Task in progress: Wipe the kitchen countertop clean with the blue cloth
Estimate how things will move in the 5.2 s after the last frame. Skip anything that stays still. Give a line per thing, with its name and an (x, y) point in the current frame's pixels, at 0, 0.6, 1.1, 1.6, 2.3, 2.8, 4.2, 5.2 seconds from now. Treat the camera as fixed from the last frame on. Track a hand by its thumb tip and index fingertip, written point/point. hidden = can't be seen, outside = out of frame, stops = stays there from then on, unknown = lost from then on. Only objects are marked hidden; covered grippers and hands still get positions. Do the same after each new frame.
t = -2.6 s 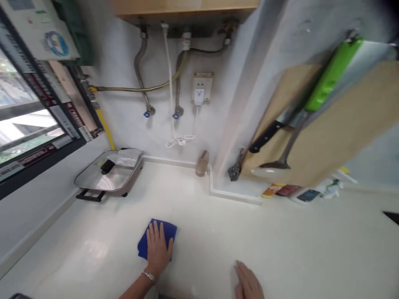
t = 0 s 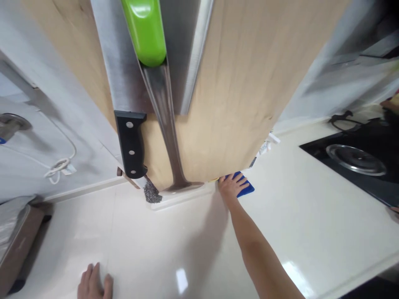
blue cloth: (239, 185) (233, 206) (203, 267) (242, 243) (222, 216) (172, 228) (145, 242) (215, 258)
right hand: (225, 177)/(235, 173) (222, 204)/(228, 192) (192, 274)/(193, 250) (240, 238)/(246, 222) (214, 212)/(220, 200) (164, 227)/(171, 211) (136, 243)/(137, 224) (215, 247)/(224, 243)

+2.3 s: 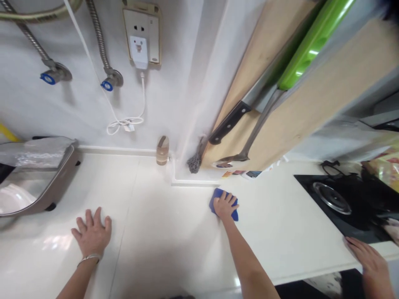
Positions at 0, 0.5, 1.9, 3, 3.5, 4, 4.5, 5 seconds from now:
blue cloth: (224, 204) (184, 201) (161, 204) (212, 233) (254, 235) (232, 244) (249, 227) (246, 192)
left hand: (108, 217)/(100, 208) (106, 220)/(98, 210) (103, 220)/(96, 211) (108, 217)/(100, 208) (106, 217)/(100, 209) (111, 220)/(104, 217) (158, 216)/(148, 206) (156, 215)/(147, 204)
right hand: (219, 200)/(225, 193) (178, 198)/(185, 187) (153, 203)/(156, 189) (215, 224)/(221, 225) (250, 237)/(253, 233) (234, 240)/(232, 226) (237, 221)/(239, 210) (236, 186)/(240, 179)

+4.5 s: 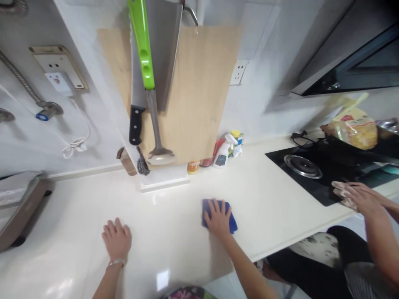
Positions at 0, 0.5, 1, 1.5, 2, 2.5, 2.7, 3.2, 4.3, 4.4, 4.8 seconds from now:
blue cloth: (219, 215) (216, 182) (211, 183) (210, 178) (209, 222) (207, 228) (208, 229) (216, 212) (203, 223) (203, 224) (200, 225)
right hand: (207, 213)/(209, 201) (206, 179)/(209, 172) (202, 179)/(206, 173) (201, 177)/(204, 171) (200, 222)/(203, 211) (215, 220)/(220, 218) (212, 222)/(217, 226) (205, 217)/(208, 212) (199, 236)/(202, 236) (200, 237)/(201, 237) (203, 227)/(203, 229)

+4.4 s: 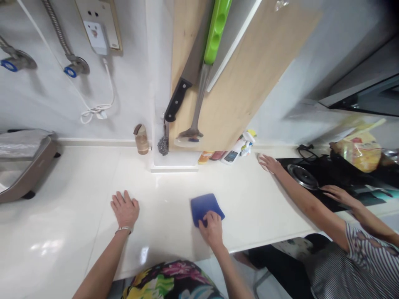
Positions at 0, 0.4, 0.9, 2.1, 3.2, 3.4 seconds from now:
blue cloth: (206, 209) (204, 210) (206, 209) (216, 169) (178, 218) (178, 219)
left hand: (134, 200)/(125, 191) (133, 200)/(125, 191) (133, 199)/(124, 191) (133, 197)/(124, 190) (108, 200)/(107, 191) (89, 200)/(81, 192)
right hand: (201, 220)/(203, 220) (207, 212)/(207, 213) (196, 211)/(198, 196) (209, 167)/(213, 161) (168, 222)/(173, 207) (168, 223)/(173, 208)

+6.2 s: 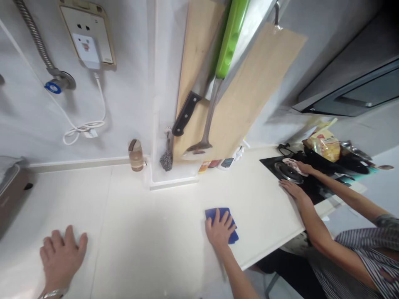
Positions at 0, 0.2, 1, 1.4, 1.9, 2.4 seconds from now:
blue cloth: (221, 225) (210, 209) (167, 212) (162, 216) (163, 213) (135, 210)
right hand: (210, 219)/(218, 210) (200, 205)/(207, 196) (154, 210)/(163, 198) (203, 244)/(205, 230) (208, 249)/(209, 235) (207, 250)/(209, 236)

